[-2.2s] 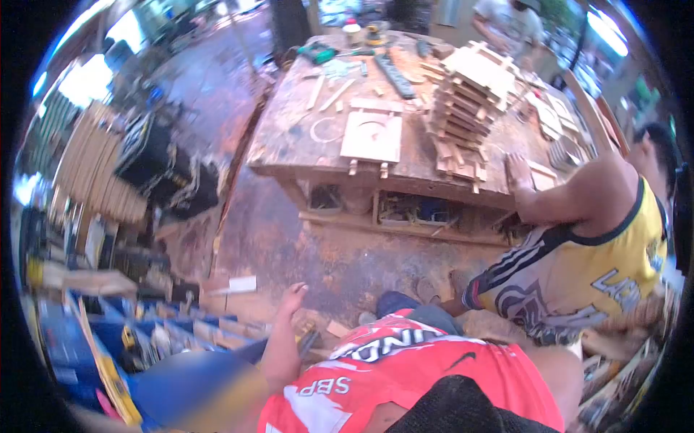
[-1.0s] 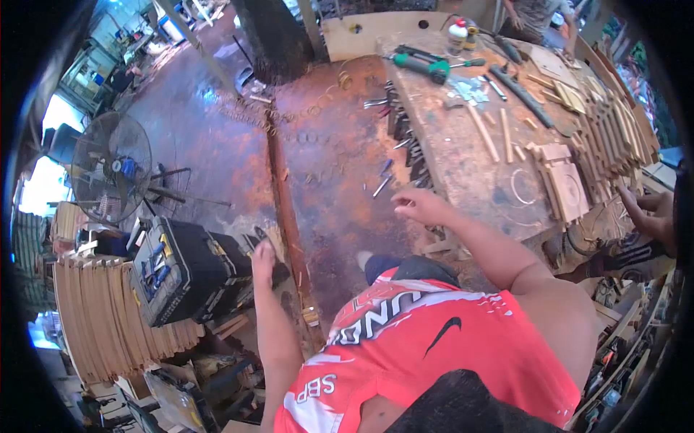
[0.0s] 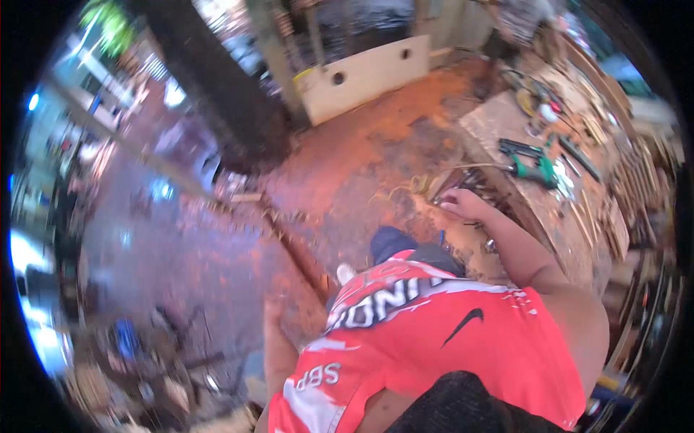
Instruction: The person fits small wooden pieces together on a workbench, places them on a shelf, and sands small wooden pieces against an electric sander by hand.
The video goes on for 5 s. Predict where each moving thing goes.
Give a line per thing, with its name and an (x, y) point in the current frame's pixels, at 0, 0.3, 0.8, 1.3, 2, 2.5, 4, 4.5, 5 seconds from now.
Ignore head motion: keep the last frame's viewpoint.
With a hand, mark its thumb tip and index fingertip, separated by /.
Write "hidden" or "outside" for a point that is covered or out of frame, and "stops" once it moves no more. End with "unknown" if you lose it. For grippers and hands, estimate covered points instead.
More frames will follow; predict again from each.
left hand: (285, 295)/(283, 295) (244, 191)/(244, 187) (291, 132)/(294, 135) (326, 78)/(326, 81) (445, 53)/(444, 56) (475, 53)/(473, 55) (481, 57)/(479, 61) (470, 64)/(471, 68) (474, 54)/(474, 58)
right hand: (444, 203)/(443, 194) (417, 161)/(419, 157) (376, 84)/(378, 83) outside outside outside outside outside (528, 43)/(530, 48)

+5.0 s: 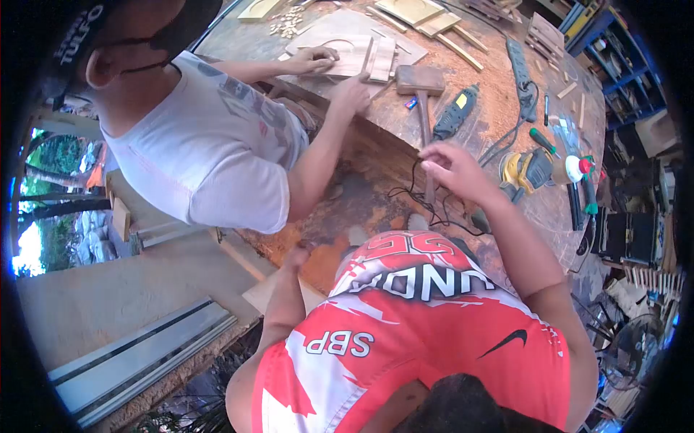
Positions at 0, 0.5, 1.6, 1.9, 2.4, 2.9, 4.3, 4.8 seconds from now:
left hand: (312, 242)/(312, 238) (317, 245)/(316, 248) (318, 241)/(317, 239) (316, 240)/(315, 238) (318, 244)/(316, 243) (318, 240)/(318, 244) (321, 240)/(321, 240) (402, 208)/(400, 195)
right hand: (423, 167)/(421, 157) (438, 156)/(448, 133) (437, 183)/(446, 154) (436, 182)/(446, 152) (436, 182)/(446, 152) (437, 183)/(446, 152) (441, 166)/(448, 148) (448, 120)/(444, 110)

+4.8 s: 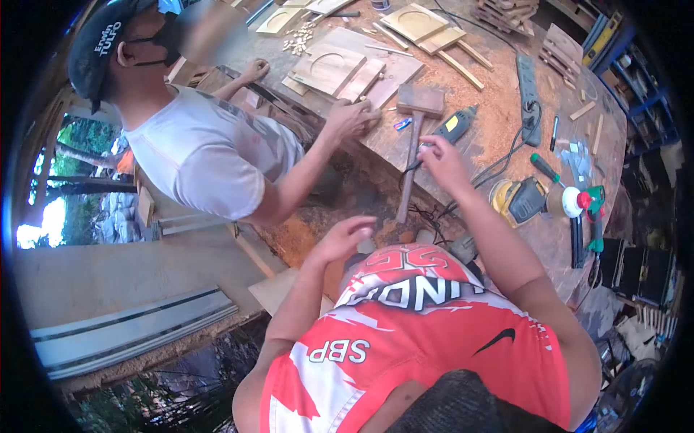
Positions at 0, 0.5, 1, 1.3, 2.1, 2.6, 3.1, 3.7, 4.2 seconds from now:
left hand: (370, 231)/(374, 218) (440, 230)/(449, 213) (336, 267)/(330, 263) (333, 248)/(331, 242) (276, 260)/(277, 262) (295, 242)/(295, 245) (303, 254)/(305, 253) (296, 303)/(300, 306) (292, 285)/(292, 282)
right hand: (421, 147)/(421, 136) (435, 129)/(425, 126) (466, 172)/(453, 169) (457, 180)/(446, 176) (336, 228)/(342, 222) (380, 224)/(382, 216) (427, 24)/(439, 7) outside (429, 40)/(425, 26)

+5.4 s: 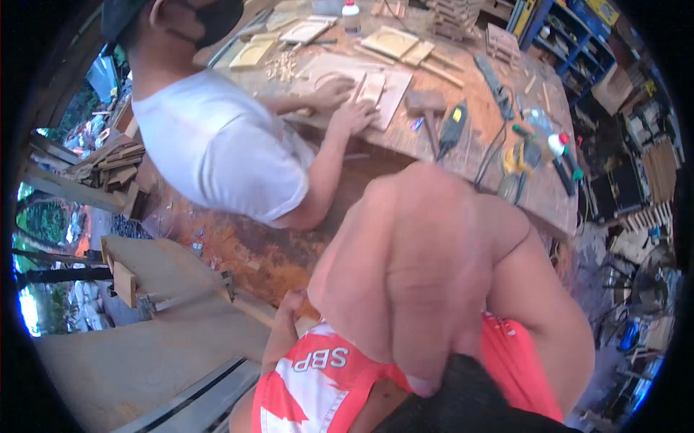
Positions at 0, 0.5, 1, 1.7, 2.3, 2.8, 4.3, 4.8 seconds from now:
left hand: (307, 287)/(307, 288) (285, 278)/(286, 278) (290, 263)/(293, 263) (312, 275)/(309, 274) (298, 270)/(295, 268) (280, 252)/(280, 249) (296, 265)/(298, 268) (295, 269)/(297, 271)
right hand: (477, 399)/(419, 381) (324, 271)/(314, 268) (403, 194)/(400, 191) (398, 138)/(394, 136) (392, 144)/(392, 142) (383, 184)/(386, 181) (390, 166)/(391, 161) (388, 171)/(389, 165)

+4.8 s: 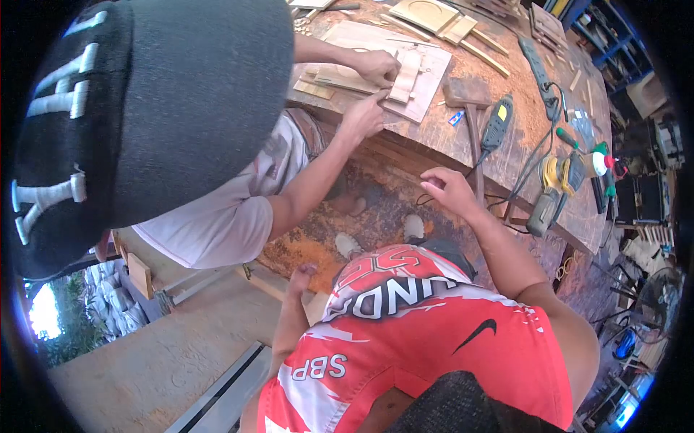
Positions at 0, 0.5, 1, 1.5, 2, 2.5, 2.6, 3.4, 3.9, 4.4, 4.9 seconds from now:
left hand: (315, 265)/(316, 266) (316, 263)/(317, 264) (314, 263)/(315, 262) (314, 265)/(316, 265) (315, 263)/(317, 265) (318, 265)/(317, 264) (318, 265)/(317, 265) (315, 267)/(316, 268) (317, 262)/(318, 263) (315, 250)/(315, 254) (325, 258)/(326, 257)
right hand: (424, 184)/(425, 175) (425, 180)/(426, 172) (424, 177)/(425, 168) (423, 180)/(424, 172) (424, 183)/(425, 175) (425, 185)/(426, 177) (425, 185)/(426, 177) (424, 186)/(425, 178) (440, 173)/(441, 166) (452, 167)/(452, 163) (455, 156)/(454, 153)

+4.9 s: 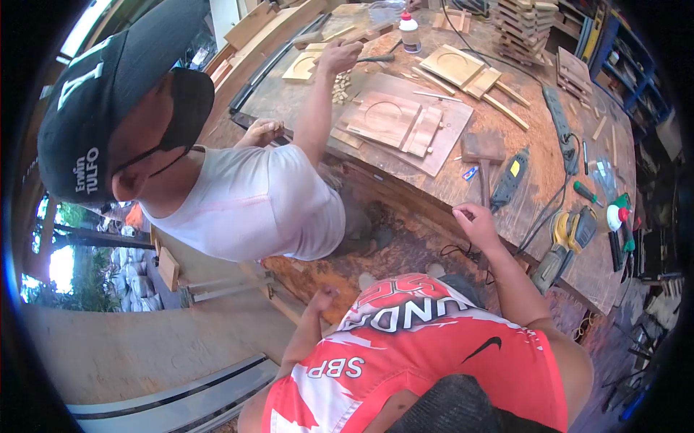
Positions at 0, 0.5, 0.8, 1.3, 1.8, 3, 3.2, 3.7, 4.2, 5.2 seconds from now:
small wooden piece: hidden hidden hidden hidden (341, 101) (431, 76) (433, 82) (448, 98) (501, 187) hidden
left hand: (337, 289)/(339, 290) (374, 268)/(373, 263) (416, 160)/(415, 155) (338, 105)/(335, 102) (342, 102)/(339, 100) (428, 74)/(426, 66) (433, 79)/(432, 72) (451, 95)/(453, 88) (503, 184)/(509, 181) (519, 254)/(518, 250)
right hand: (456, 210)/(457, 207) (482, 210)/(481, 208) (502, 220)/(501, 216) (514, 242)/(514, 239) (495, 195)/(495, 194) (445, 81)/(440, 75) (448, 92)/(443, 80) (487, 114)/(489, 101) (577, 225)/(596, 206) (571, 235)/(586, 208)

